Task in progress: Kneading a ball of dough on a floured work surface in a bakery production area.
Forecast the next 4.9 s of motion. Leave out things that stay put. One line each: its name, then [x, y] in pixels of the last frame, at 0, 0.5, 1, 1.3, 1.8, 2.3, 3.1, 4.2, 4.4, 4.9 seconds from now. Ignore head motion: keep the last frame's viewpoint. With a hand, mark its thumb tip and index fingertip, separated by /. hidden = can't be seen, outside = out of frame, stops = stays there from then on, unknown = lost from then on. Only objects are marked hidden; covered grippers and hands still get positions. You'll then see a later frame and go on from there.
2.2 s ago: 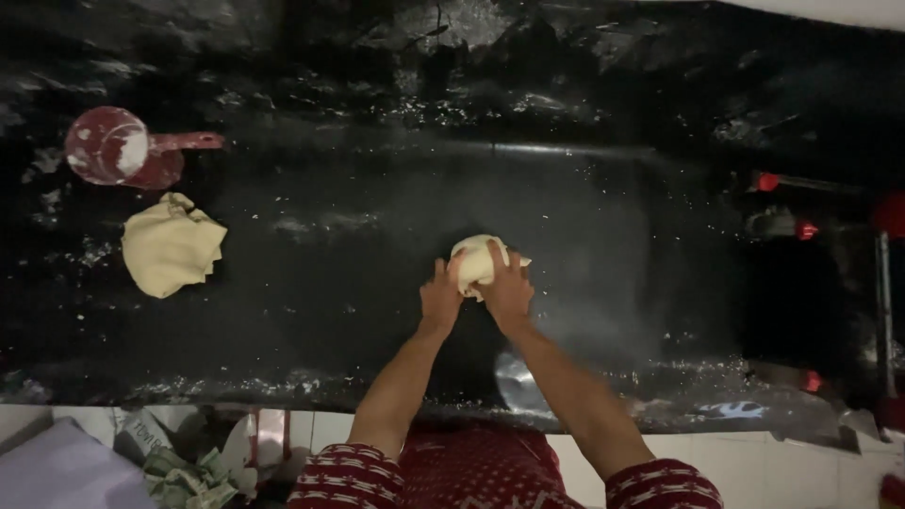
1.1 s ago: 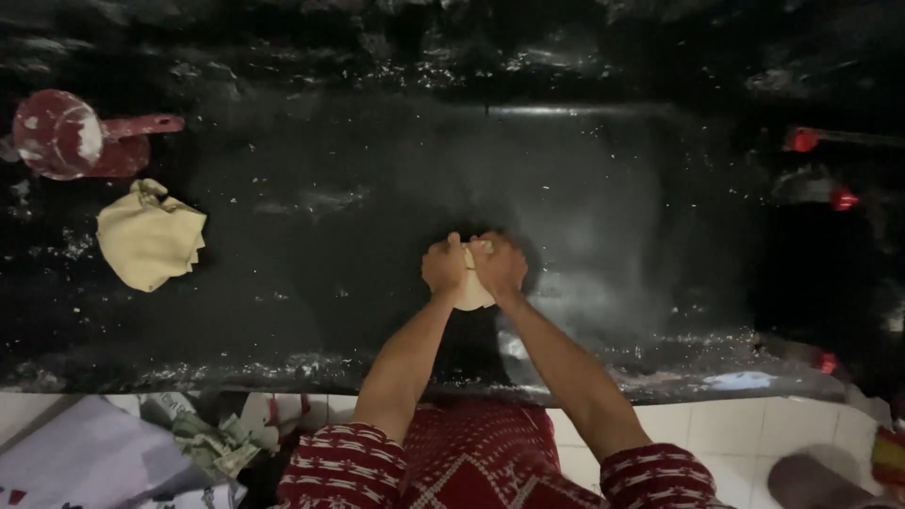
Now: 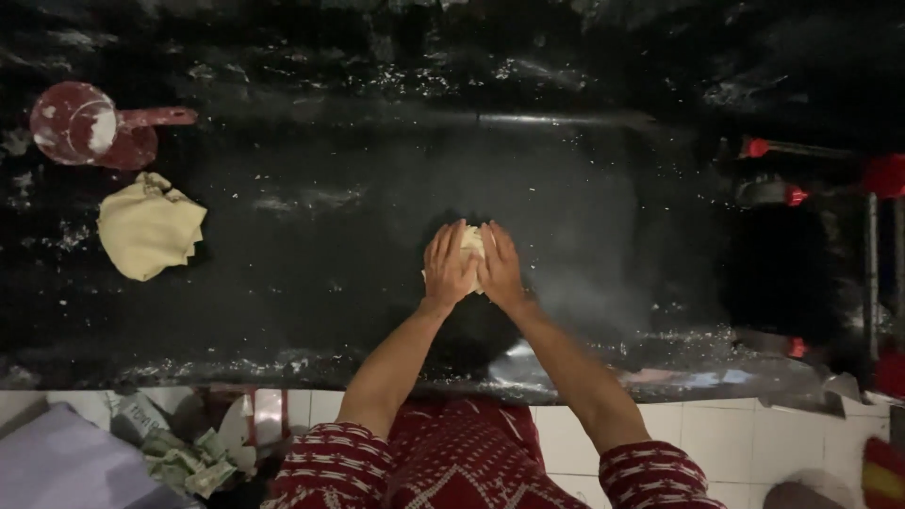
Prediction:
pale yellow dough ball: [472, 259] [468, 254] [454, 253] [441, 282] [446, 259] [442, 248] [468, 246] [452, 209] stops
left hand: [476, 253]/[464, 222] [461, 233]/[458, 231] [424, 229]/[428, 224] [404, 282]/[405, 269] [444, 244]/[434, 218] [430, 219]/[426, 230] [452, 220]/[455, 239] [415, 207]/[418, 207] [419, 212]/[421, 213] [440, 162]/[436, 171]
right hand: [481, 252]/[482, 223] [468, 243]/[473, 224] [442, 222]/[451, 216] [410, 276]/[415, 267] [448, 248]/[477, 227] [445, 217]/[463, 207] [468, 228]/[486, 205] [478, 189]/[471, 174] [479, 196]/[491, 179] [451, 172]/[468, 163]

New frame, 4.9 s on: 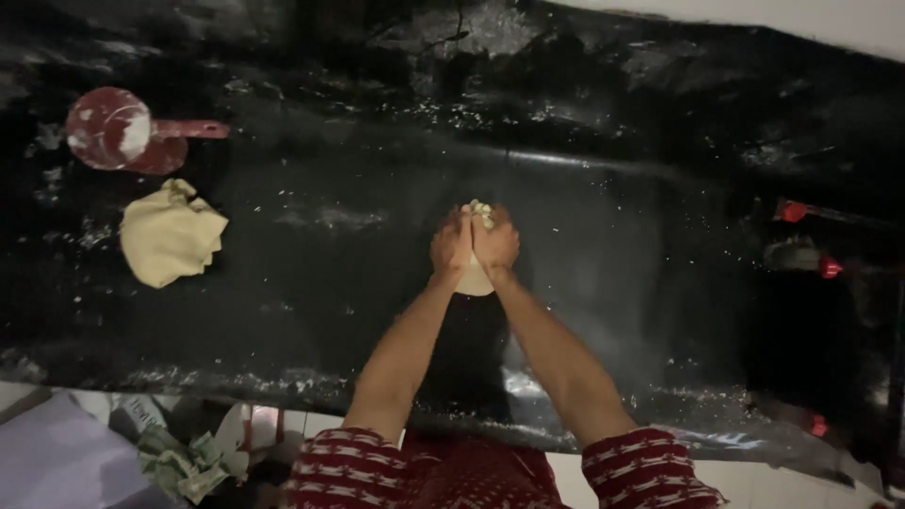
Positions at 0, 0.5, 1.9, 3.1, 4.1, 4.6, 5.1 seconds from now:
pale yellow dough ball: [475, 249] [475, 241] [466, 261] [474, 295] [471, 263] [481, 247] [476, 240]
left hand: [465, 207]/[459, 211] [452, 198]/[456, 220] [436, 232]/[441, 241] [466, 298]/[447, 263] [449, 245]/[449, 231] [465, 210]/[453, 206] [451, 215]/[451, 218]
right hand: [474, 214]/[492, 205] [479, 197]/[478, 200] [481, 223]/[486, 233] [483, 338]/[490, 274] [465, 282]/[485, 264] [475, 242]/[507, 237] [456, 242]/[505, 221]

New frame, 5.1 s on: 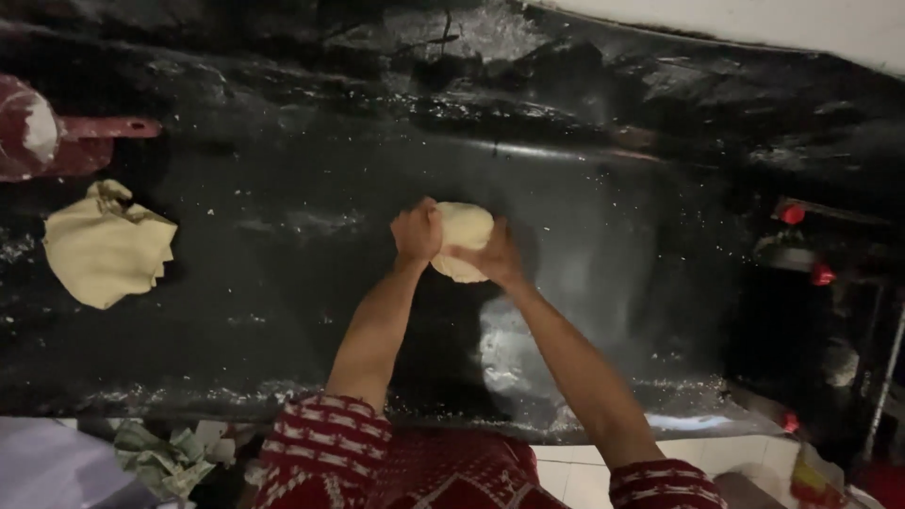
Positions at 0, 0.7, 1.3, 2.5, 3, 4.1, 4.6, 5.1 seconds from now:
pale yellow dough ball: [462, 240] [457, 254] [444, 236] [453, 242] [456, 216] [456, 273] [459, 248] [450, 266]
left hand: [434, 211]/[434, 211] [458, 239]/[432, 216] [420, 213]/[425, 192] [455, 227]/[427, 194] [441, 178]/[438, 186] [460, 258]/[457, 229] [442, 220]/[441, 230] [433, 263]/[401, 248]
right hand: [442, 250]/[493, 221] [450, 252]/[468, 257] [430, 241]/[459, 198] [463, 210]/[482, 204] [465, 170]/[468, 181] [462, 254]/[471, 230] [467, 207]/[470, 219] [484, 227]/[487, 240]

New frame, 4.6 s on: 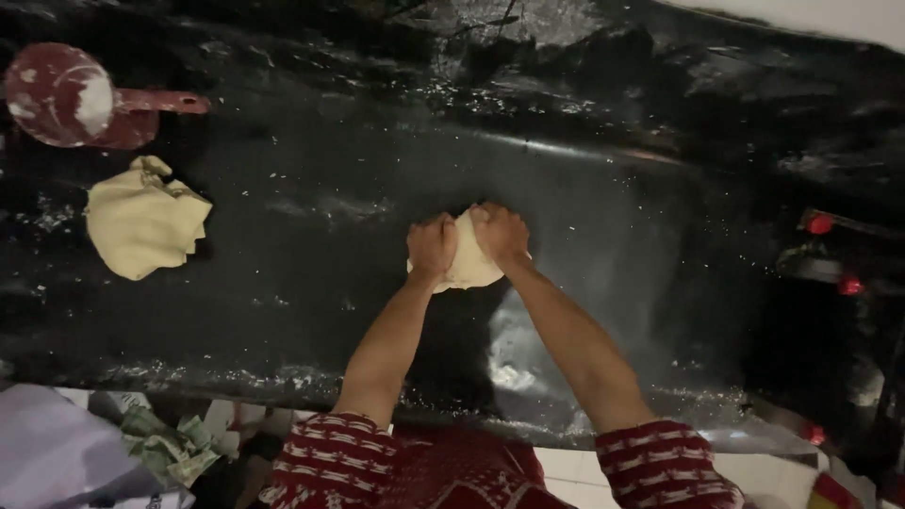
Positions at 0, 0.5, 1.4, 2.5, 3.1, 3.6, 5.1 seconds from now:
pale yellow dough ball: [465, 250] [455, 268] [456, 251] [450, 260] [463, 287] [472, 260] [491, 248]
left hand: [450, 222]/[447, 232] [439, 263]/[407, 247] [429, 210]/[430, 215] [471, 251]/[428, 225] [468, 254]/[437, 241] [457, 234]/[437, 221] [489, 226]/[474, 213]
right hand: [475, 209]/[477, 222] [490, 231]/[493, 245] [458, 220]/[468, 220] [449, 303]/[471, 226] [453, 329]/[470, 260] [464, 260]/[479, 236] [501, 225]/[508, 216]

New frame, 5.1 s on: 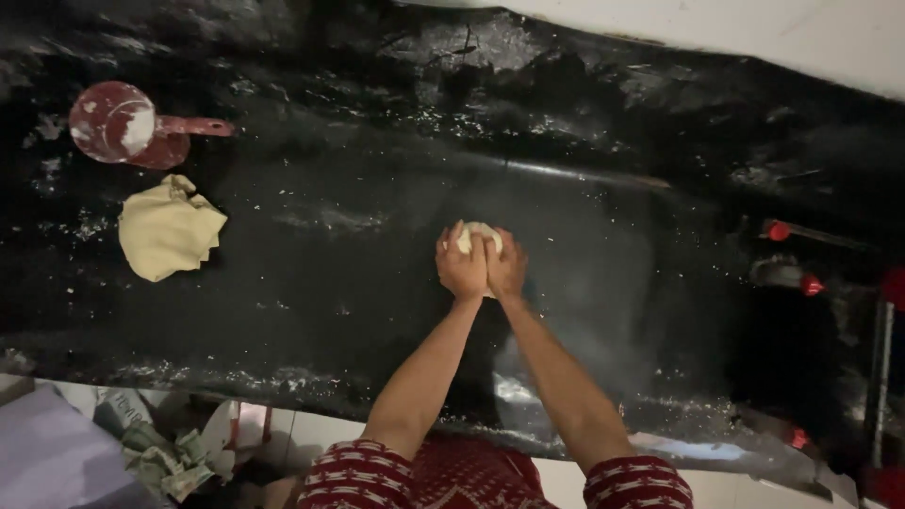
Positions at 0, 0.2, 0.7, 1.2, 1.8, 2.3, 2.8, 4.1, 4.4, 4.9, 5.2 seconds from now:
pale yellow dough ball: [478, 256] [473, 252] [468, 250] [505, 303] [511, 292] [511, 285] [510, 322] [496, 309] [495, 323] stops
left hand: [475, 235]/[461, 223] [463, 231]/[455, 225] [452, 221]/[445, 220] [523, 275]/[505, 258] [507, 269]/[507, 265] [503, 259]/[507, 249] [498, 316]/[499, 299] [465, 303]/[469, 305] [470, 312]/[463, 299] [496, 306]/[491, 283] [489, 305]/[488, 289]
right hand: [487, 235]/[494, 229] [476, 233]/[493, 228] [463, 242]/[491, 223] [505, 318]/[535, 281] [538, 268]/[528, 263] [542, 255]/[525, 254] [522, 320]/[520, 305] [516, 300]/[523, 284] [519, 318]/[525, 298] [510, 293]/[517, 282] [510, 297]/[516, 287]

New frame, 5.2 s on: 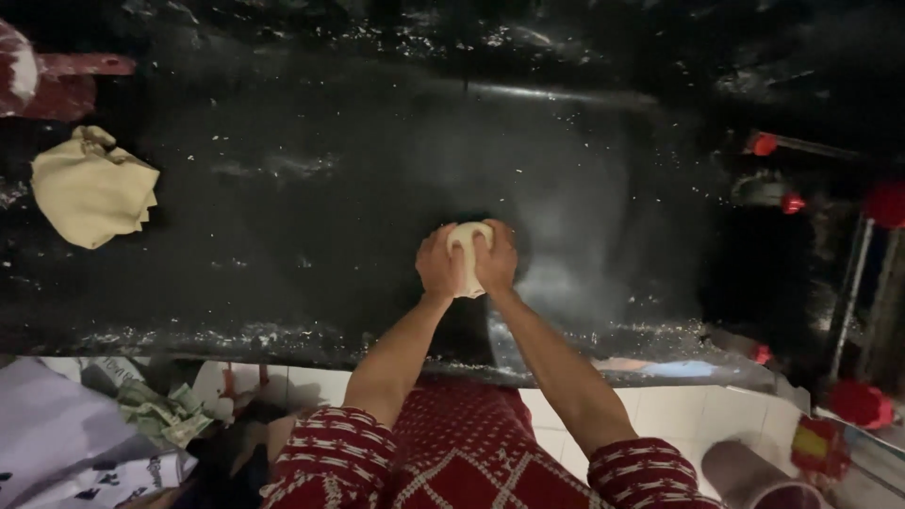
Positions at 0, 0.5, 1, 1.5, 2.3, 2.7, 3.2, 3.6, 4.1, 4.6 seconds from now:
pale yellow dough ball: [468, 257] [466, 252] [452, 263] [455, 273] [451, 264] [457, 261] [430, 249] [430, 247] [432, 242] [419, 252]
left hand: [457, 244]/[455, 226] [451, 226]/[453, 225] [444, 248]/[440, 229] [463, 245]/[440, 234] [433, 232]/[435, 240] [435, 226]/[436, 229] [428, 229]/[418, 217] [425, 226]/[406, 208] [411, 217]/[419, 209] [400, 210]/[412, 212]
right hand: [477, 234]/[485, 222] [491, 211]/[486, 217] [465, 245]/[465, 241] [470, 241]/[472, 229] [463, 232]/[467, 235] [471, 223]/[475, 228] [422, 263]/[429, 236] [431, 240]/[445, 211] [428, 217]/[441, 199] [419, 229]/[429, 220]

